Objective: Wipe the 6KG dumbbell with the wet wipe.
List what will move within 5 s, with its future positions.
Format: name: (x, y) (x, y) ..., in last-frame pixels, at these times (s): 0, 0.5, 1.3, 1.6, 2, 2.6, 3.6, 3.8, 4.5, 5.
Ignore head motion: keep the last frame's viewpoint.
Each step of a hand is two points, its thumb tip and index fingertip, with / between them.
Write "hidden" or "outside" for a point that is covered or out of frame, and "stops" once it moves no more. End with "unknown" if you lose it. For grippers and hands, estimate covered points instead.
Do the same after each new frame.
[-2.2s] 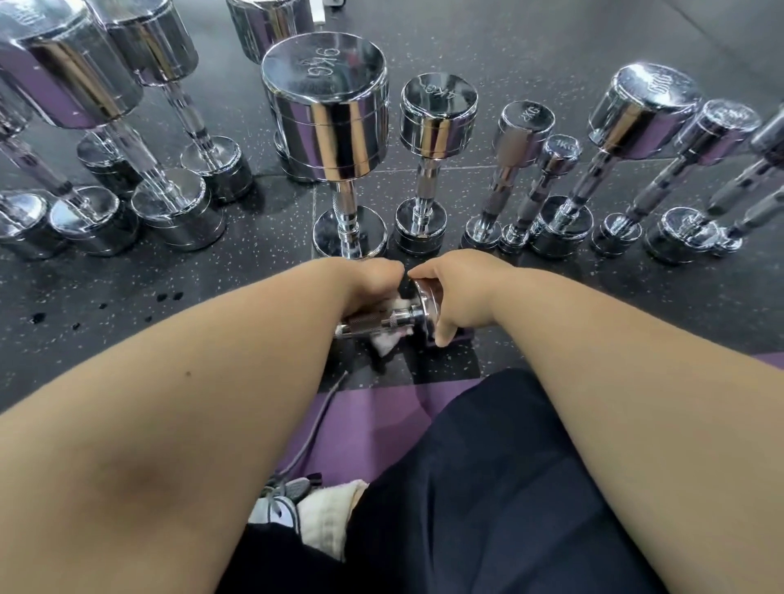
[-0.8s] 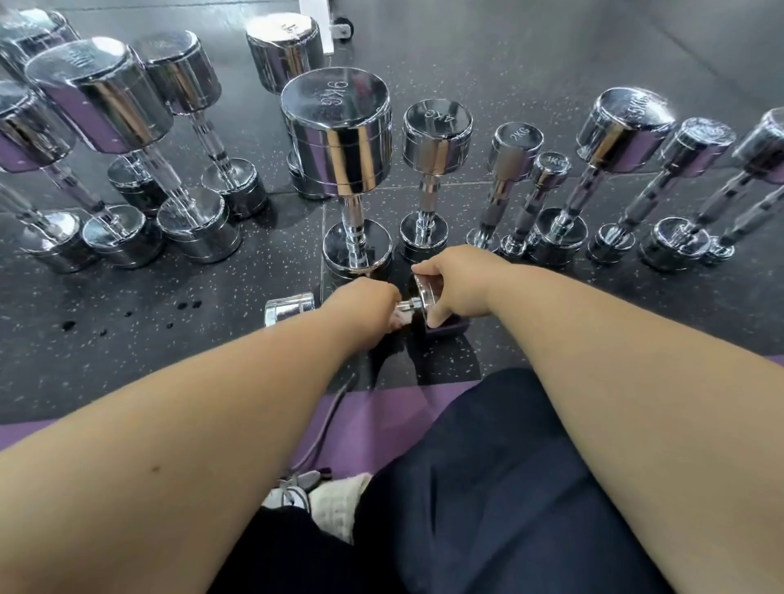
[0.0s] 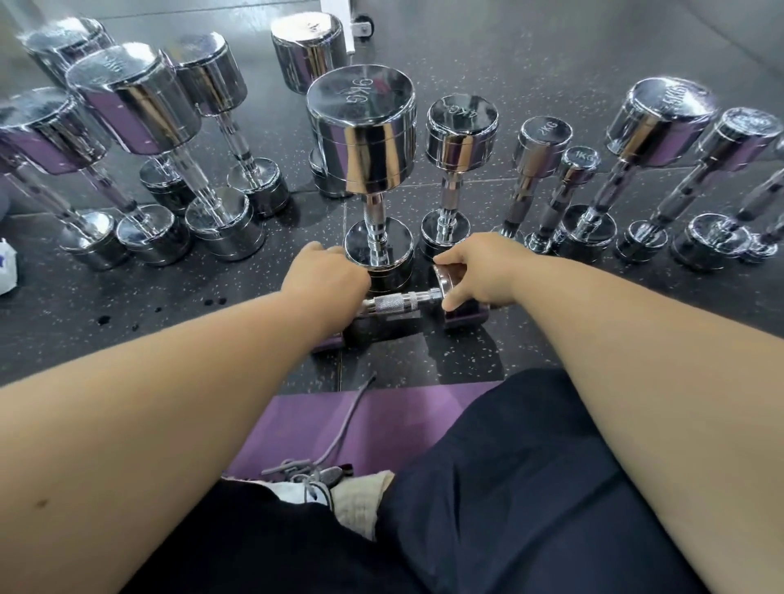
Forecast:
chrome 6KG dumbbell: (390, 304) (392, 302) (385, 301) (392, 302) (390, 309) (401, 314) (400, 311) (376, 300) (441, 264) (441, 273)
white wet wipe: hidden hidden (426, 298) (374, 305) hidden hidden (277, 331) (278, 303) (389, 191) (398, 197)
left hand: (345, 289)/(346, 295) (339, 290)/(343, 300) (419, 305)/(412, 291) (369, 310)/(354, 307) (432, 335)/(410, 310) (398, 324)/(390, 316) (281, 271)/(296, 317) (286, 242)/(300, 290) (423, 165)/(427, 183) (435, 152)/(456, 162)
right hand: (441, 308)/(443, 271) (437, 309)/(443, 273) (433, 305)/(432, 255) (435, 310)/(437, 265) (437, 329)/(426, 265) (441, 340)/(423, 264) (361, 319)/(345, 313) (351, 298)/(340, 293) (452, 289)/(423, 251) (432, 199)/(410, 112)

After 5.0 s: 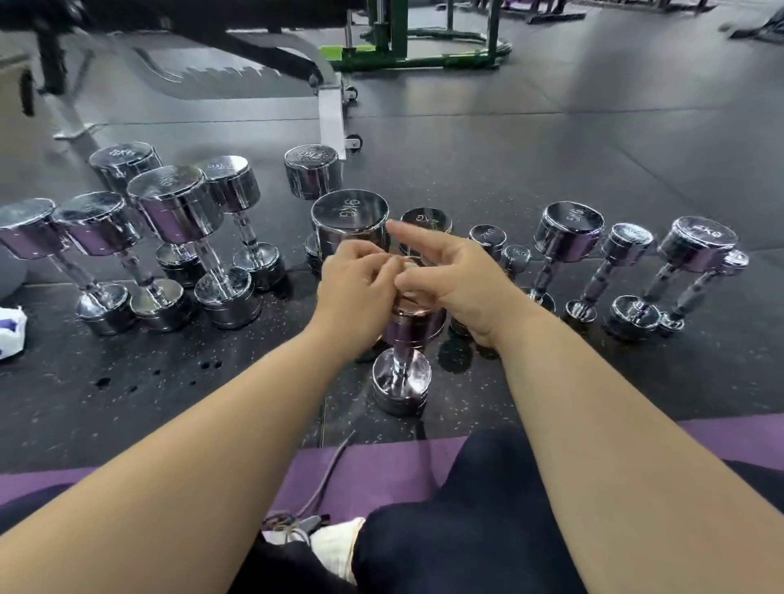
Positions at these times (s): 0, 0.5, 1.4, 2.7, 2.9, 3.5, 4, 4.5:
white wet wipe: (376, 283) (383, 288) (399, 269) (405, 305) (390, 289) (413, 297) (417, 296) (384, 292)
left hand: (401, 255)/(417, 261) (413, 330)/(386, 254) (428, 336)/(395, 266) (424, 336)/(394, 270) (426, 336)/(397, 272) (424, 338)/(394, 271) (420, 333)/(393, 270) (419, 334)/(392, 273)
right hand: (399, 287)/(384, 230) (399, 287)/(385, 291) (406, 265)/(397, 254) (421, 300)/(419, 276) (405, 282)/(399, 265) (431, 295)/(421, 276) (415, 307)/(428, 290) (396, 294)/(382, 284)

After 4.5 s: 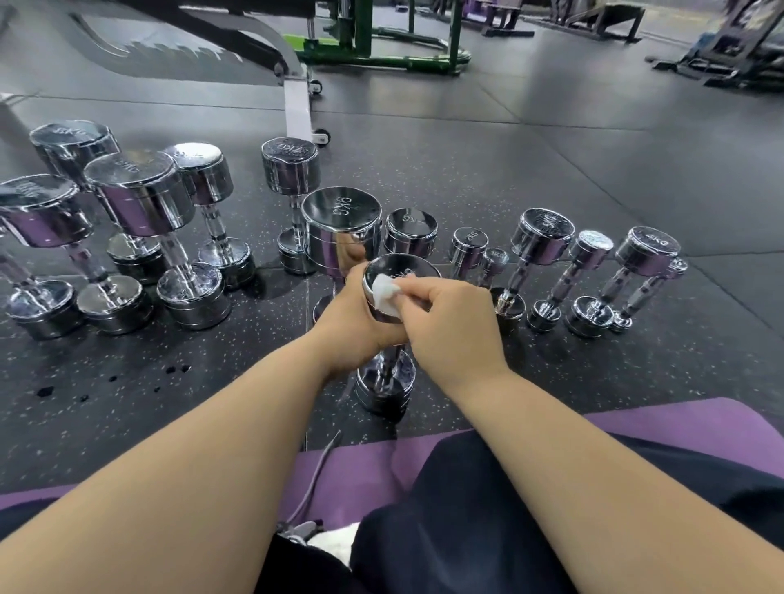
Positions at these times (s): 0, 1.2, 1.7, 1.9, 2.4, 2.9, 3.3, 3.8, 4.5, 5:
white wet wipe: (385, 291) (443, 276) (442, 272) (442, 304) (433, 318) (429, 296) (404, 337) (383, 325) (393, 319) (371, 309)
left hand: (414, 333)/(384, 272) (370, 275)/(382, 255) (367, 277)/(382, 266) (369, 276)/(384, 264) (372, 278)/(389, 275) (373, 281)/(392, 284) (375, 281)/(389, 290) (377, 279)/(391, 284) (392, 318)/(385, 308) (372, 321)/(370, 303)
right hand: (398, 294)/(382, 284) (446, 269)/(427, 314) (443, 261)/(413, 305) (440, 318)/(440, 330) (437, 314)/(431, 311) (429, 314)/(433, 318) (408, 345)/(412, 346) (375, 324)/(384, 339) (406, 322)/(407, 327) (445, 286)/(449, 301)

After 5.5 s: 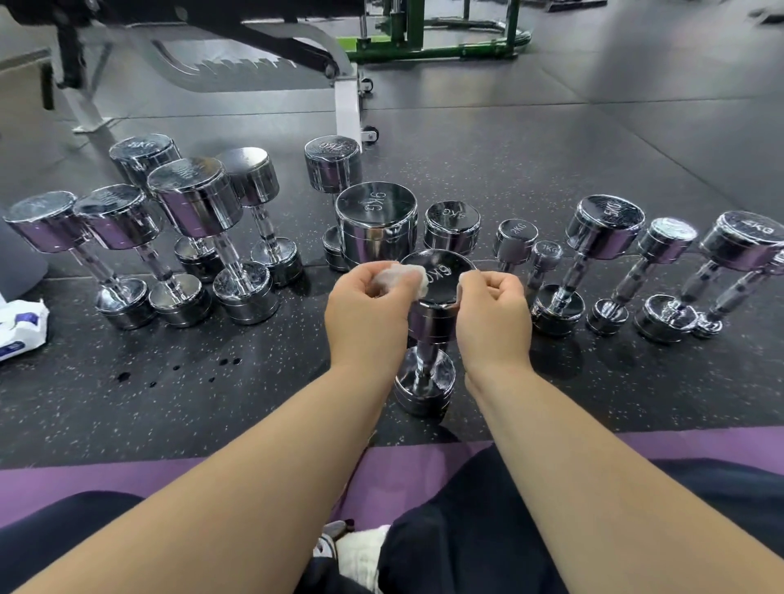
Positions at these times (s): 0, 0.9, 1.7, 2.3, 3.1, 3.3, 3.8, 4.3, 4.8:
white wet wipe: (402, 280) (393, 313) (478, 304) (389, 318) (388, 265) (387, 254) (437, 245) (472, 267) (480, 297)
left hand: (413, 268)/(407, 267) (401, 305)/(417, 319) (476, 301)/(494, 290) (404, 317)/(430, 331) (405, 267)/(425, 260) (400, 263)/(415, 263) (404, 258)/(410, 253) (400, 269)/(416, 268) (401, 276)/(413, 280)
right hand: (467, 277)/(467, 278) (484, 270)/(468, 291) (504, 268)/(449, 268) (498, 268)/(452, 268) (475, 218)/(426, 255) (459, 203)/(417, 259) (469, 231)/(435, 282) (454, 277)/(440, 259) (485, 282)/(480, 284)

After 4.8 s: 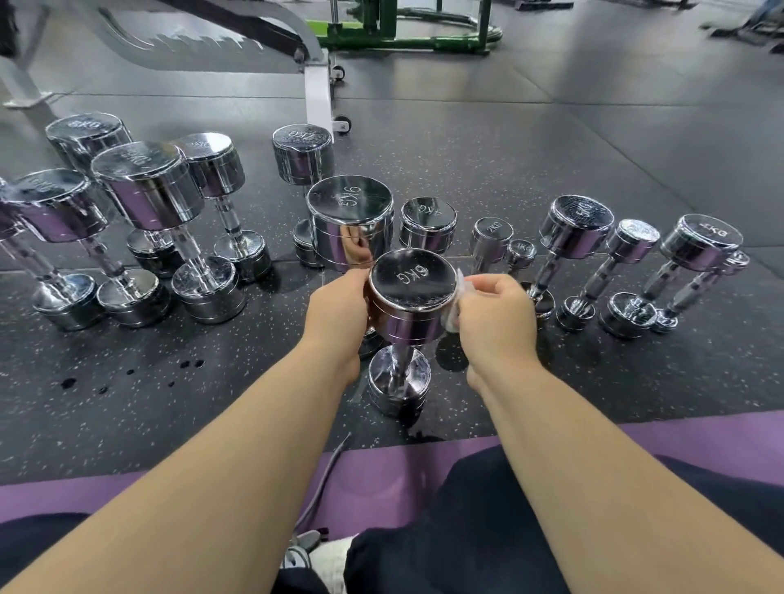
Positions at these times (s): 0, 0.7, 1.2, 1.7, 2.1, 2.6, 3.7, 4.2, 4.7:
chrome 6KG dumbbell: (405, 336) (407, 341) (404, 341) (404, 346) (405, 341) (345, 342) (278, 377) stops
white wet wipe: (458, 298) (441, 260) (448, 288) (430, 286) (461, 283) (369, 307) (246, 375) (259, 386) (270, 396)
left hand: (377, 276)/(390, 280) (382, 283)/(398, 287) (379, 285)/(394, 286) (378, 293)/(395, 294) (374, 269)/(396, 279) (357, 304)/(307, 277) (241, 404)/(249, 342) (260, 385)/(258, 382) (257, 384)/(248, 387)
right hand: (463, 281)/(458, 284) (452, 267)/(439, 246) (448, 302)/(442, 288) (429, 293)/(417, 279) (457, 293)/(452, 277) (361, 311)/(355, 300) (246, 363)/(251, 355) (332, 340)/(327, 345) (336, 342)/(328, 346)

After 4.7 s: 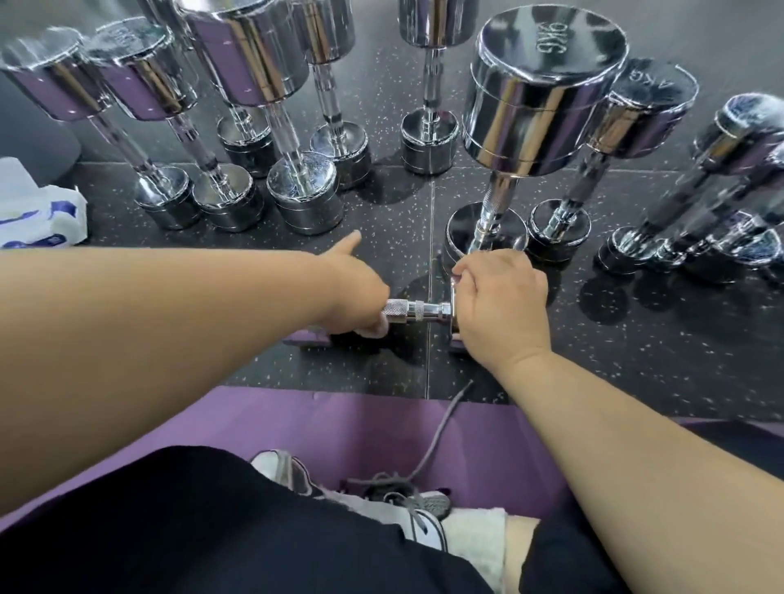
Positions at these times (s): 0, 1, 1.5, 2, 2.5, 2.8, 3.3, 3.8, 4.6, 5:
chrome 6KG dumbbell: (398, 311) (400, 317) (398, 307) (458, 303) (459, 266) (504, 264) (492, 264) (484, 264) (496, 264) (516, 291)
white wet wipe: (377, 326) (398, 308) hidden hidden hidden hidden (454, 152) (556, 117) (421, 127) (614, 134)
left hand: (365, 311)/(353, 313) (417, 283)/(431, 292) (516, 265)/(457, 280) (473, 221)/(440, 259) (366, 107)/(462, 190) (398, 139)/(412, 156) (525, 190)/(611, 129) (544, 194)/(519, 151) (447, 194)/(488, 247) (562, 205)/(575, 202)
right hand: (470, 272)/(453, 276) (545, 306)/(519, 333) (504, 326)/(474, 344) (506, 275)/(449, 304) (512, 98)/(435, 154) (581, 187)/(544, 228) unknown

